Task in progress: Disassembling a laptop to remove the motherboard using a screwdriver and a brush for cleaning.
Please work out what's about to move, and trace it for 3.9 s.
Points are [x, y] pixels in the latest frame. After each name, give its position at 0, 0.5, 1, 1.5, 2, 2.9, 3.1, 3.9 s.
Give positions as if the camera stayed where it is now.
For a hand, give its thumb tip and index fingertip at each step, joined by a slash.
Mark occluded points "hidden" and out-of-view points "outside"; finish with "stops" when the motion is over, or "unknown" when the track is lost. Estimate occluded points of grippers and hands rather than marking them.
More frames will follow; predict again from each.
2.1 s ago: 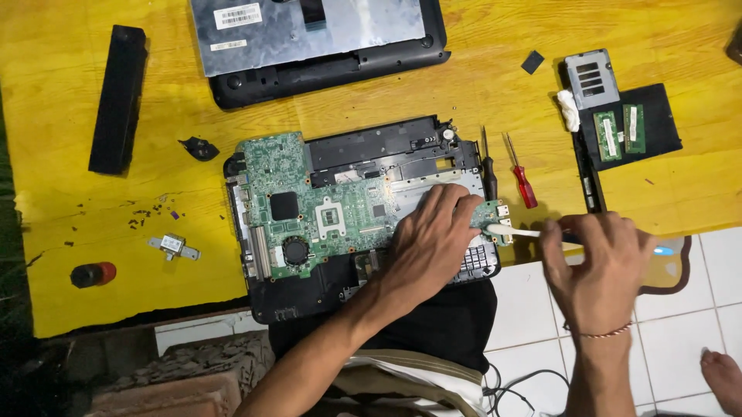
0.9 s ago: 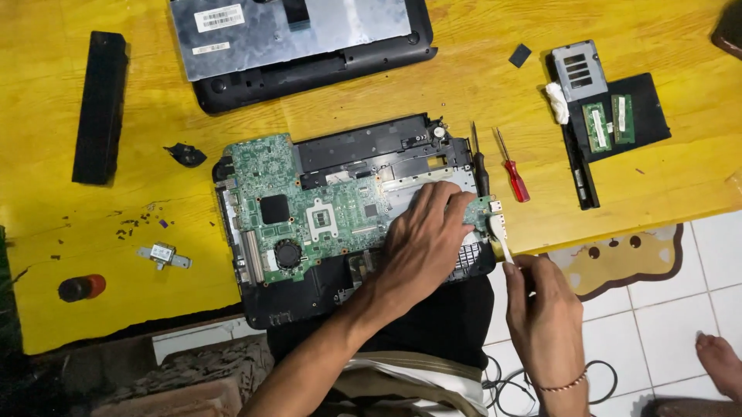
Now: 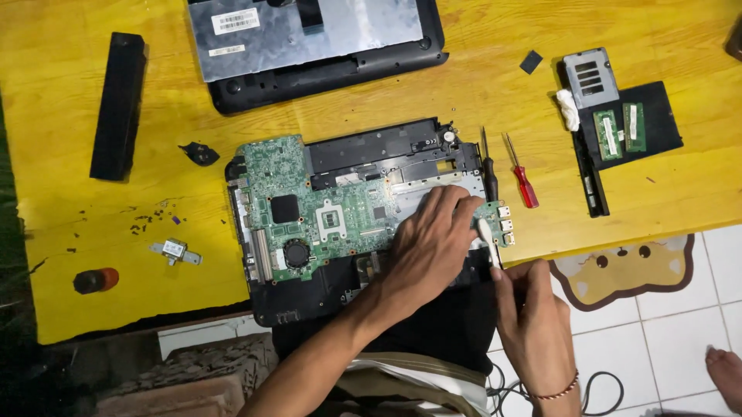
blue and white toothbrush: [503, 290] [511, 275] [498, 277] [489, 275] [451, 291] [425, 282] [395, 296] [369, 291]
left hand: [476, 234]/[476, 202] [446, 244]/[441, 201] [435, 243]/[430, 214] [433, 248]/[424, 204] [419, 243]/[412, 204] [318, 276]/[272, 233] [316, 275]/[274, 234] [315, 277]/[266, 233]
right hand: [501, 273]/[520, 284] [508, 283]/[515, 264] [495, 286]/[497, 264] [481, 285]/[484, 266] [453, 297]/[461, 277] [420, 294]/[427, 274] [395, 307]/[398, 286] [364, 306]/[367, 286]

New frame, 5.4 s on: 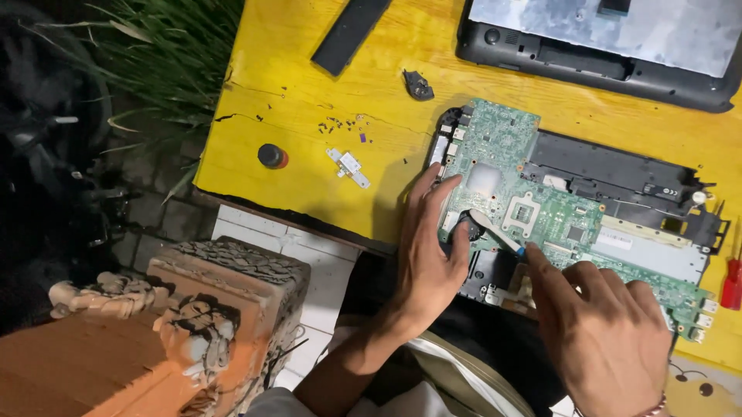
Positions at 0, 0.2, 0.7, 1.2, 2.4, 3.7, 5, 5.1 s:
blue and white toothbrush: [530, 257] [529, 265] [524, 277] [527, 275] [528, 268] [524, 282] [523, 285] [530, 286]
left hand: [459, 220]/[457, 182] [456, 220]/[454, 180] [464, 223]/[457, 182] [462, 220]/[457, 180] [461, 214]/[454, 179] [458, 215]/[452, 175] [461, 230]/[463, 181] [461, 231]/[471, 194]
right hand: [532, 284]/[532, 243] [546, 288]/[534, 249] [529, 290]/[532, 273] [530, 289]/[536, 273] [533, 286]/[532, 267] [534, 286]/[533, 276] [530, 297]/[530, 275] [537, 295]/[536, 279]

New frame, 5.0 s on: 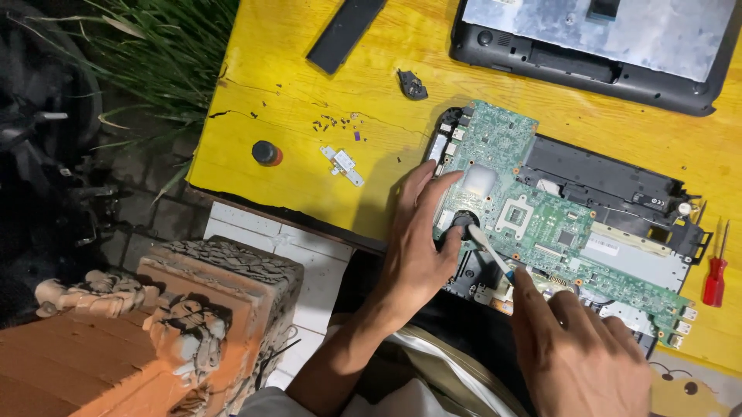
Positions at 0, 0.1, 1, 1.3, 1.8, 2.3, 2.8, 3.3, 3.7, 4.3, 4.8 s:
blue and white toothbrush: [515, 280] [521, 282] [518, 270] [516, 270] [517, 289] [519, 275] [518, 278] [542, 260] [511, 252] [523, 253] [526, 255]
left hand: [454, 227]/[456, 177] [454, 228]/[464, 190] [471, 271]/[463, 224] [468, 257]/[465, 222] [477, 257]/[464, 226] [470, 257]/[465, 226] [470, 261]/[467, 223] [470, 261]/[467, 205] [470, 261]/[463, 197] [478, 266]/[470, 204] [472, 261]/[463, 204]
right hand: [521, 292]/[521, 270] [527, 290]/[527, 274] [525, 285]/[521, 257] [522, 285]/[520, 261] [517, 305]/[520, 273] [524, 287]/[524, 264] [523, 293]/[524, 264] [532, 276]/[540, 255] [509, 260]/[488, 225] [522, 262]/[505, 224] [522, 257]/[503, 229]

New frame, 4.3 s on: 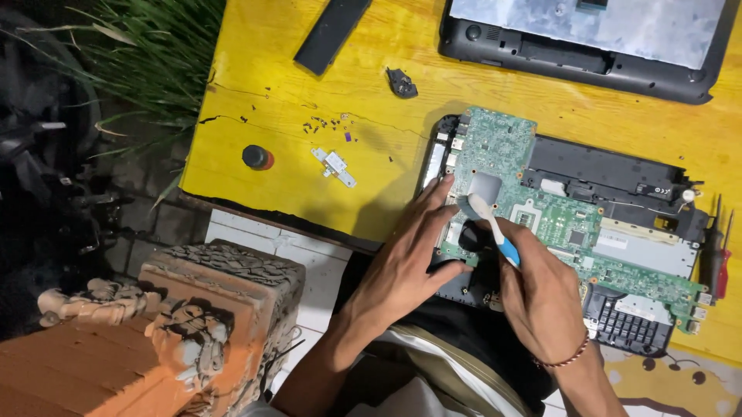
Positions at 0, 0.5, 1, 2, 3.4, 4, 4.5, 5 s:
blue and white toothbrush: [511, 254] [513, 256] [497, 255] [656, 243] [640, 231] stops
red-handled screwdriver: [723, 257] [723, 257] [723, 257] [723, 257] hidden [532, 215] [510, 214] [522, 217]
left hand: [469, 267]/[458, 204] [464, 261]/[452, 205] [464, 258]/[447, 203] [470, 257]/[479, 232] [465, 251]/[462, 201] [466, 250]/[457, 204] [458, 246]/[454, 205] [458, 244]/[455, 205]
right hand: [513, 261]/[495, 224] [512, 256]/[492, 229] [499, 257]/[474, 221] [651, 261]/[662, 242] unknown

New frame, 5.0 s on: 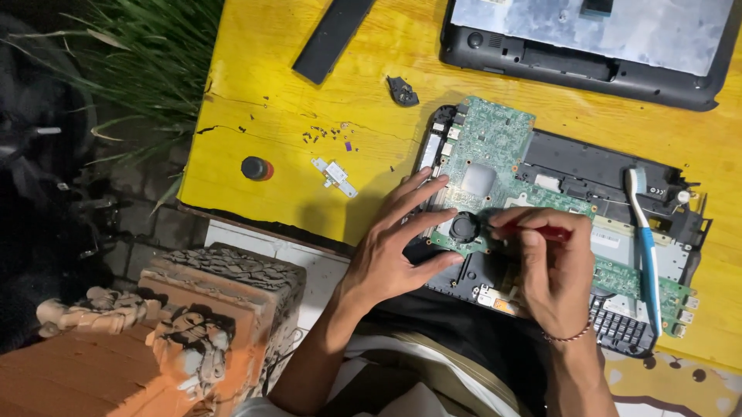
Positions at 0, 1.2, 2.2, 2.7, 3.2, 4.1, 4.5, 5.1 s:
red-handled screwdriver: [527, 231] [532, 238] [517, 230] [537, 235] [513, 229] [510, 231] [527, 232] [543, 234]
right hand: [529, 227]/[527, 220] [538, 232]/[533, 224] [526, 227]/[521, 220] [543, 232]/[546, 227] [522, 226]/[517, 223] [517, 226]/[515, 225] [536, 227]/[532, 222] [551, 228]/[544, 222]

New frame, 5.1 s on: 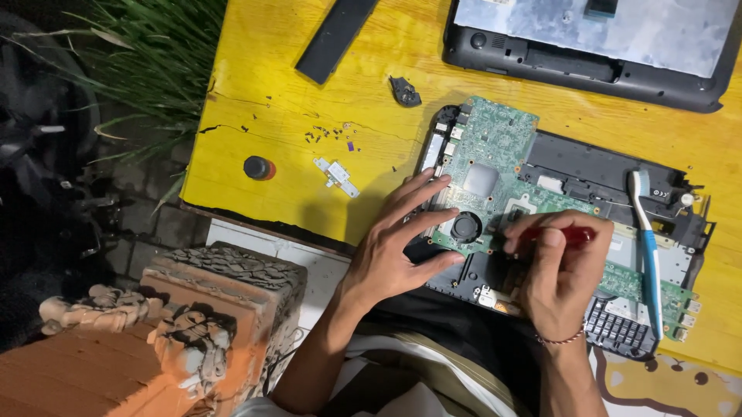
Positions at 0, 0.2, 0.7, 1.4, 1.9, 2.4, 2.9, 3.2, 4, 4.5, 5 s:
red-handled screwdriver: [545, 235] [534, 232] [521, 236] [512, 229] [517, 231] [532, 243] [516, 232] [539, 241] [563, 243] [512, 231] [537, 237]
right hand: [553, 229]/[546, 223] [546, 229]/[541, 221] [529, 230]/[526, 228] [523, 228]/[520, 225] [525, 231]/[522, 227] [537, 235]/[531, 229] [523, 232]/[518, 225] [543, 238]/[538, 228] [575, 243]/[577, 238] [521, 231]/[513, 224] [547, 233]/[540, 224]

